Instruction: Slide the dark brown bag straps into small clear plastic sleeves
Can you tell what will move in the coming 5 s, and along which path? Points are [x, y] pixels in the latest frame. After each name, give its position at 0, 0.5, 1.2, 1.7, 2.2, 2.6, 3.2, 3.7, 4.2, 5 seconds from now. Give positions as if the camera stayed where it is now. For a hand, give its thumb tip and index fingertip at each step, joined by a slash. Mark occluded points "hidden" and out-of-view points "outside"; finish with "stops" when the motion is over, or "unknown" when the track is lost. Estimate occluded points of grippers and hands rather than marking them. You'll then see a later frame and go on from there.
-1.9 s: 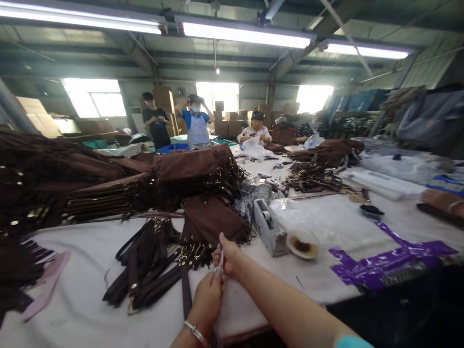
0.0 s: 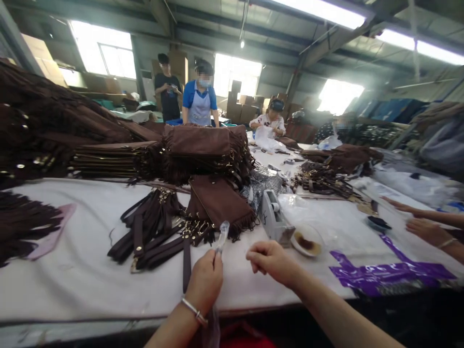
dark brown strap in clear plastic sleeve: [219, 247] [216, 254] [217, 251] [215, 255] [218, 254] [219, 257] [212, 306] [220, 315] [261, 309] [254, 308]
piece of clear tape: [246, 254] [220, 249] [218, 249] [216, 251] [218, 252] hidden hidden hidden hidden hidden
left hand: [218, 254]/[221, 265] [215, 259]/[216, 266] [209, 268]/[215, 268] [209, 270]/[216, 267] [211, 267]/[215, 251] [215, 261]/[220, 262] [220, 258]/[220, 267] [228, 257]/[228, 270] [235, 260]/[234, 270] [233, 266]/[234, 277]
right hand: [250, 258]/[251, 267] [222, 248]/[223, 254] [220, 251]/[224, 255] [221, 253]/[223, 256] [221, 253]/[227, 258] [229, 258]/[228, 263] [225, 262]/[221, 262] [222, 254]/[226, 260] [243, 258]/[241, 265] [238, 260]/[238, 269]

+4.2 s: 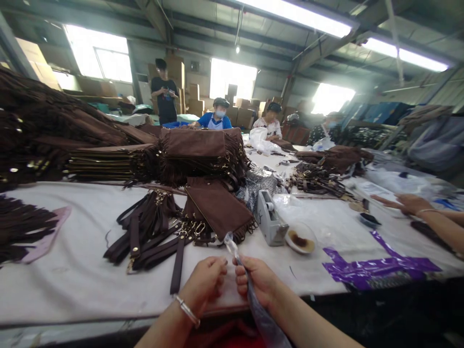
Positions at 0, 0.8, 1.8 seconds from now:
dark brown strap in clear plastic sleeve: [255, 304] [248, 303] [230, 255]
left hand: [229, 257]/[228, 268] [228, 263]/[229, 274] [230, 280]/[238, 273]
right hand: [237, 256]/[236, 262] [233, 258]/[232, 267] [229, 276]/[227, 280]

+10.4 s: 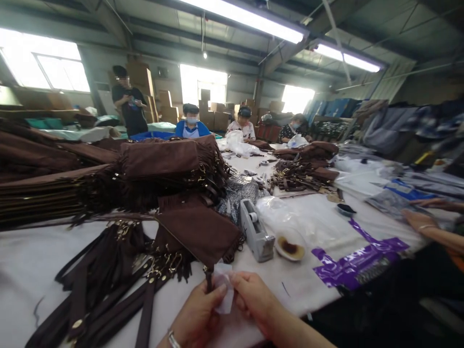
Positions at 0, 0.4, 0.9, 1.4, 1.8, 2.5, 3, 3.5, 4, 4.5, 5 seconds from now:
small clear plastic sleeve: [223, 292] [227, 301] [213, 321] [211, 318] [209, 323] [212, 330] [211, 323] [199, 294] [200, 279] [197, 284] [191, 278]
left hand: [229, 286]/[229, 281] [212, 279]/[216, 289] [217, 283]/[211, 296] [215, 283]/[206, 297] [218, 284]/[209, 297] [218, 290]/[209, 303] [209, 295]/[205, 304] [194, 279]/[193, 289] [206, 275]/[200, 288] [204, 285]/[197, 294] [194, 281]/[196, 296]
right hand: [229, 273]/[231, 292] [227, 285]/[233, 295] [228, 324]/[231, 336] [224, 324]/[228, 337] [223, 326]/[227, 339] [220, 312]/[226, 325] [210, 291]/[215, 304] [205, 298]/[208, 301] [202, 299]/[198, 303] [211, 294]/[201, 287] [200, 281]/[199, 282]

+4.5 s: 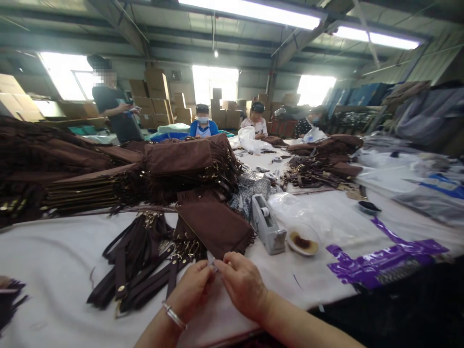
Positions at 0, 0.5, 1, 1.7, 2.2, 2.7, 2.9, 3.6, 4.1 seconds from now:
small clear plastic sleeve: [212, 265] [207, 260] [206, 264] [210, 264] [210, 264] [210, 263] [209, 268] [208, 270] [211, 278]
brown fringed pouch: [215, 225] [209, 223] [207, 225] [212, 227] [211, 227] [211, 228] [208, 230] [203, 228] [207, 231]
piece of clear tape: hidden hidden hidden hidden [276, 219] [269, 245] [265, 258] [209, 268] [212, 275]
left hand: [219, 266]/[213, 274] [210, 263]/[213, 276] [208, 263]/[208, 274] [212, 267]/[217, 268] unknown
right hand: [225, 274]/[216, 268] [216, 263]/[214, 264] [210, 268]/[214, 268] [286, 222]/[283, 224] [282, 227]/[281, 230] unknown

